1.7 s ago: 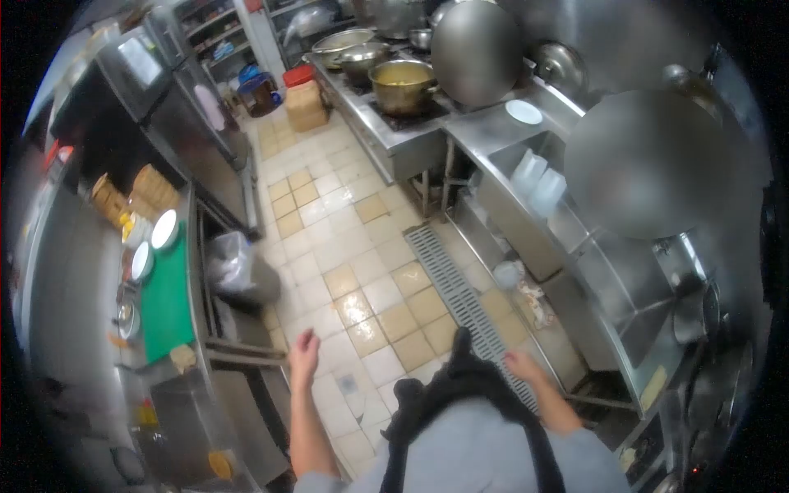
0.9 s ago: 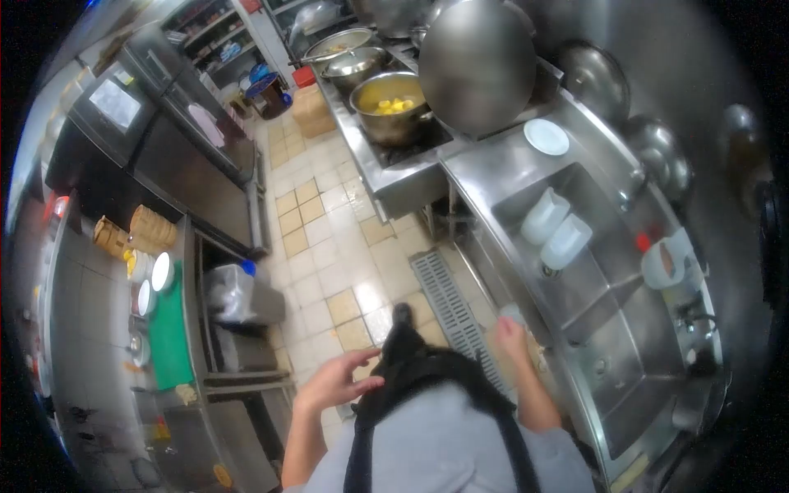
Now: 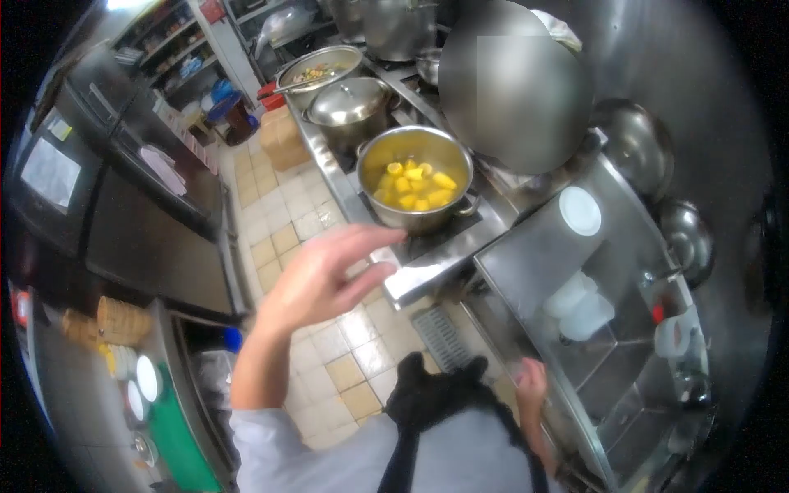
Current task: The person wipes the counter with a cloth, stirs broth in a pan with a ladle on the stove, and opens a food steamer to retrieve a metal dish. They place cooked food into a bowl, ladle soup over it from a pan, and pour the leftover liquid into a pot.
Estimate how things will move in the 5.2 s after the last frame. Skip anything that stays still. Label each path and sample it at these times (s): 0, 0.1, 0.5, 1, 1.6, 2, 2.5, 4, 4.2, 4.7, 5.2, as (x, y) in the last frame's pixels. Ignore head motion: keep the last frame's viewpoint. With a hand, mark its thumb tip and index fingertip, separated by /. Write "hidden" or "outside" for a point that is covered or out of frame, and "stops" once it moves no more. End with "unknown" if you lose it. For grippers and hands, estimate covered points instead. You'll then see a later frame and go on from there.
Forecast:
domed steel steamer lid: (518, 71) (518, 71) (518, 71) (515, 80) (523, 56) (405, 12) (319, 108) (328, 196) (326, 196) (339, 200) (338, 177)
folded white cloth: (558, 30) (558, 30) (558, 30) (543, 27) outside outside (327, 26) (335, 97) (332, 103) (358, 94) (331, 97)
left hand: (392, 273)/(397, 237) (436, 237)/(444, 203) (589, 59)/(580, 51) (555, 21)/(545, 12) outside outside (341, 18)/(328, 25) (345, 98)/(337, 109) (345, 100)/(334, 111) (375, 91)/(365, 108) (337, 90)/(329, 100)
right hand: (531, 372)/(525, 362) (536, 371)/(531, 360) (570, 329)/(568, 319) (578, 323)/(577, 313) (557, 302)/(556, 290) (560, 294)/(557, 283) (576, 265)/(576, 264) (648, 273)/(640, 270) (654, 266)/(647, 266) (635, 284)/(634, 281) (660, 265)/(658, 266)

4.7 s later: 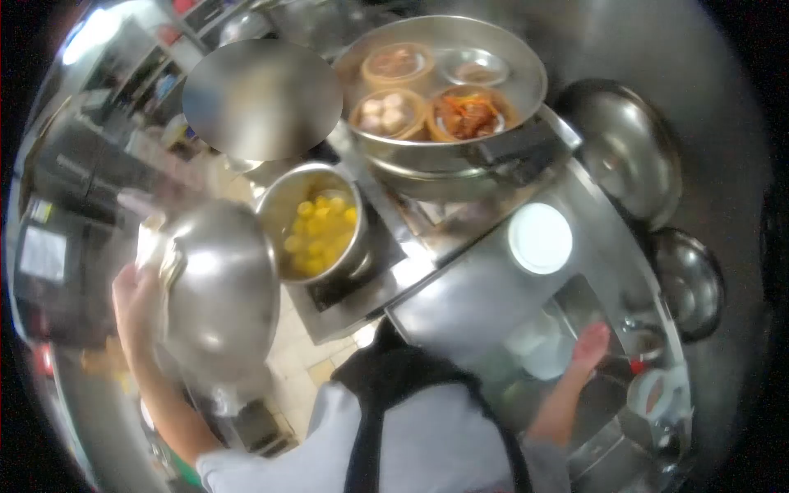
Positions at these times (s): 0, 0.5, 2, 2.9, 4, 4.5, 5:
domed steel steamer lid: (216, 296) (225, 251) (225, 207) (360, 53) (425, 73) (436, 73) (436, 73)
folded white cloth: (155, 253) (166, 223) (179, 183) outside outside outside outside
small round metal dish: (472, 68) (472, 68) (476, 34) (468, 311) (458, 292) stops
cooked meat slices: (475, 75) hidden (476, 39) (469, 312) (458, 293) stops
left hand: (150, 268)/(159, 271) (154, 236)/(161, 235) (170, 181)/(172, 173) outside outside (216, 55)/(247, 20) (388, 318)/(390, 311)
right hand: (606, 333)/(605, 329) (633, 332)/(630, 331) (497, 28)/(499, 33) (481, 334)/(483, 334) (483, 368)/(482, 365) (568, 370)/(568, 366) (635, 338)/(631, 334)

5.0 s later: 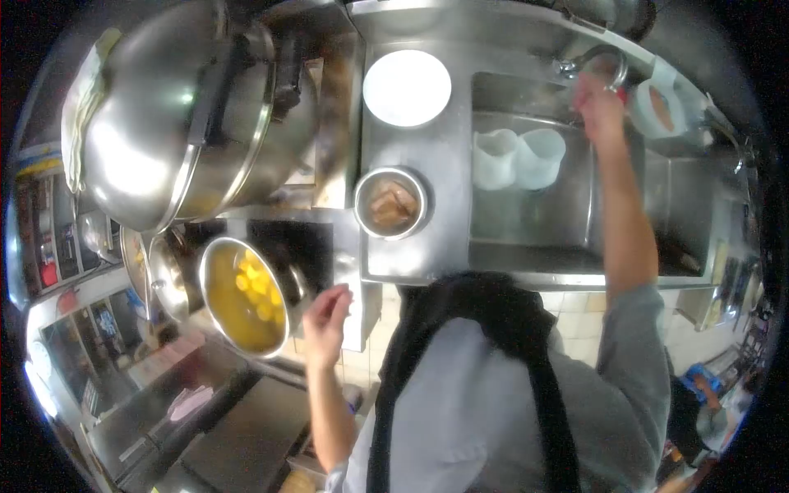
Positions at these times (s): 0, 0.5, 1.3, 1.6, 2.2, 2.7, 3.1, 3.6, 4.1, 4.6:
small round metal dish: (391, 202) (391, 202) (439, 213) (569, 242) (624, 277) (633, 282) (646, 302) (676, 324) (700, 315) (717, 276)
cooked meat slices: (392, 205) (392, 205) (438, 216) (569, 247) (623, 280) (633, 281) (645, 303) (675, 327) (699, 320) (717, 282)
left hand: (347, 297)/(346, 288) (368, 238)/(358, 227) (418, 247)/(407, 234) (531, 263)/(528, 250) (593, 86)/(588, 77) (578, 69)/(573, 74) (581, 88)/(572, 63) (677, 326)/(686, 318) (693, 319)/(704, 310) (710, 282)/(717, 274)
right hand: (589, 75)/(580, 75) (467, 206)/(467, 193) (468, 231)/(466, 204) (595, 275)/(601, 244) (631, 307)/(638, 291) (635, 311)/(641, 305) (643, 331)/(652, 324) (667, 344)/(674, 336) (696, 338)/(708, 327) (719, 299)/(730, 284)

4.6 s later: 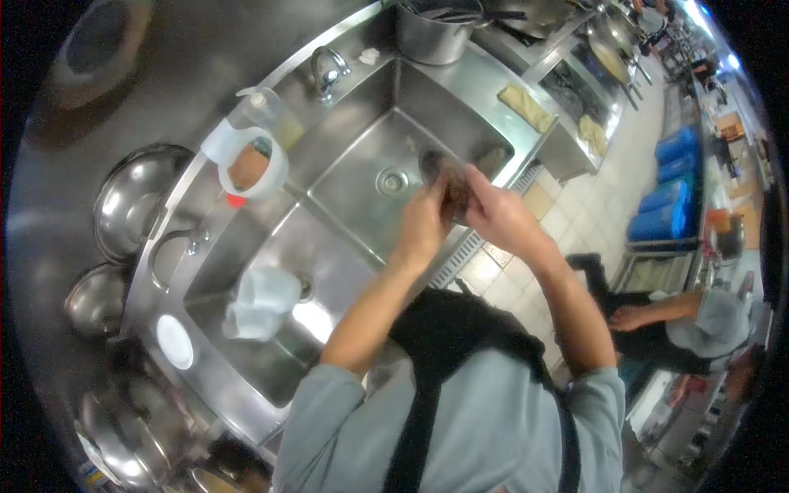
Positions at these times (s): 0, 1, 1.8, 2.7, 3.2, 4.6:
small round metal dish: (446, 185) (607, 254) (663, 239) (692, 238) (703, 218) (714, 174)
cooked meat slices: (454, 191) (605, 255) (662, 240) (692, 238) (702, 219) (714, 174)
left hand: (449, 202)/(450, 179) (579, 229)/(576, 220) (659, 223)/(656, 218) (693, 186)/(689, 185) (647, 161)/(642, 159) (681, 135)/(678, 136)
right hand: (476, 207)/(471, 166) (610, 284)/(615, 271) (667, 259)/(666, 247) (693, 249)/(693, 256) (704, 229)/(705, 231) (716, 178)/(717, 184)

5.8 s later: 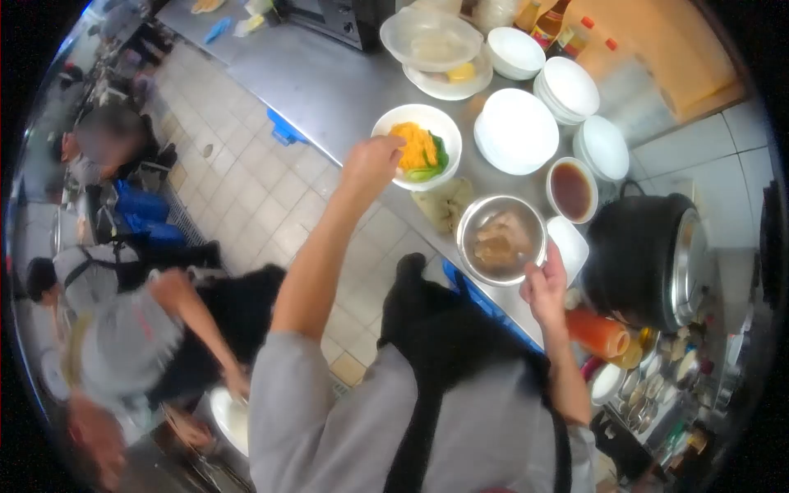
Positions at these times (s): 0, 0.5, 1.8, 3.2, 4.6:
small round metal dish: (501, 239) (448, 160) (391, 136) (590, 349) (592, 474)
cooked meat slices: (501, 242) (434, 148) (388, 130) (551, 263) hidden
left hand: (396, 150)/(400, 142) (372, 119)/(381, 112) (406, 166)/(406, 144) (570, 303)/(580, 302) (604, 461)/(604, 459)
right hand: (530, 265)/(542, 233) (478, 178)/(485, 148) (418, 147)/(404, 123) (561, 369)/(583, 359) (574, 480)/(574, 480)

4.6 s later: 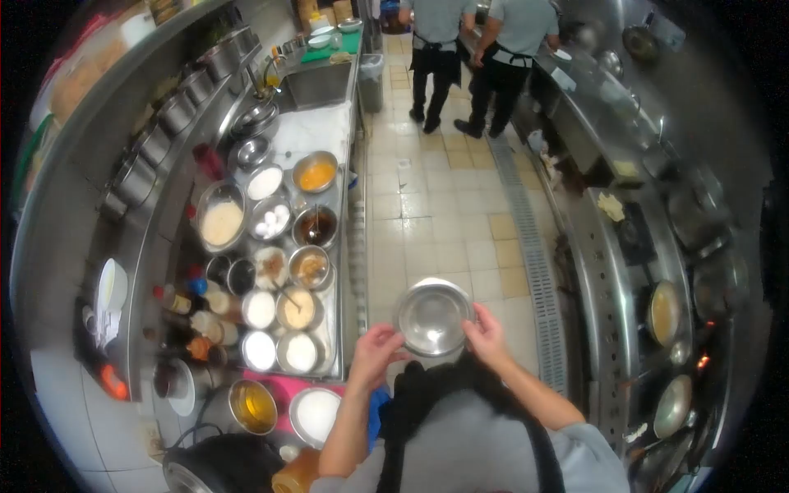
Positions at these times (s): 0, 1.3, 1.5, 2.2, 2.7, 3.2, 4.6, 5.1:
small round metal dish: (434, 318) (261, 143) (251, 149) hidden hidden hidden hidden hidden
left hand: (400, 334)/(397, 329) (258, 155)/(256, 156) (260, 159)/(258, 162) (371, 91)/(361, 88) (464, 227)/(458, 224) (493, 218)/(492, 211) (558, 257)/(556, 254) (554, 248)/(552, 244)
right hand: (463, 326)/(464, 306) (478, 213)/(476, 213) (458, 218)/(459, 217) (489, 262)/(491, 261) (536, 355)/(538, 358) (544, 324)/(547, 324) (581, 380)/(578, 386) (600, 362)/(595, 370)

